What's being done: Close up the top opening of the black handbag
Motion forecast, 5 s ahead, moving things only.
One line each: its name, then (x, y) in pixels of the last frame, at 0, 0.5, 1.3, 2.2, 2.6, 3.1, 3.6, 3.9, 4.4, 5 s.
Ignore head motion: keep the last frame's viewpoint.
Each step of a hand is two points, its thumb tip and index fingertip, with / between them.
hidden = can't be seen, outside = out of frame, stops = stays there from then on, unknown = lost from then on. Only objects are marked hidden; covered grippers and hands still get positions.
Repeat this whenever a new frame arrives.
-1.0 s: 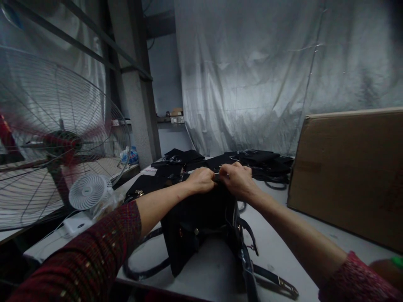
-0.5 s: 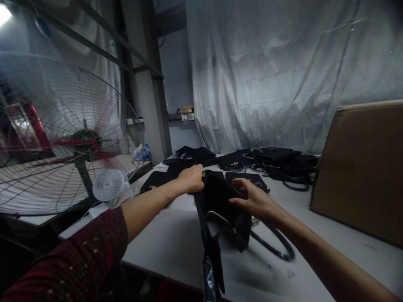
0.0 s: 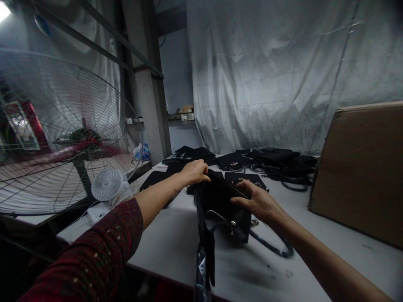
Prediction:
black handbag: (218, 214) (218, 215) (224, 229) (226, 234) stops
left hand: (210, 181)/(206, 175) (203, 176)/(200, 177) (217, 188)/(223, 181) (234, 190)/(232, 188) (234, 186)/(232, 185) (235, 185)/(233, 184) (239, 191)/(235, 185) (241, 191)/(239, 188) (240, 187)/(238, 187) (236, 185)/(235, 186)
right hand: (232, 199)/(234, 191) (239, 190)/(241, 187) (243, 196)/(239, 184) (249, 195)/(244, 185) (249, 191)/(249, 184) (248, 187)/(245, 185) (246, 188)/(248, 184) (243, 189)/(245, 186) (244, 189)/(242, 188) (239, 188)/(237, 185)

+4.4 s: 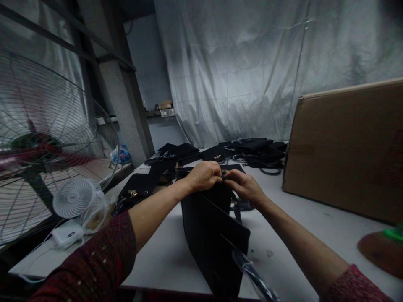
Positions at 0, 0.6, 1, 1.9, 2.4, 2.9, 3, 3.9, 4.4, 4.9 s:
black handbag: (212, 230) (210, 230) (209, 229) (205, 229) (201, 229) stops
left hand: (221, 181)/(219, 181) (217, 178)/(216, 180) (216, 179)/(215, 180) (210, 170)/(207, 171) (196, 179)/(198, 177) (197, 175)/(195, 177) (197, 174)/(196, 177) (197, 176)/(195, 179) (195, 176)/(194, 179) (175, 175)/(181, 172)
right hand: (225, 181)/(224, 181) (221, 181)/(218, 179) (219, 180)/(218, 179) (218, 180)/(217, 181) (219, 179)/(218, 180) (218, 179)/(218, 181) (219, 179)/(219, 181) (215, 178)/(214, 178) (207, 177)/(208, 179) (203, 175)/(203, 178)

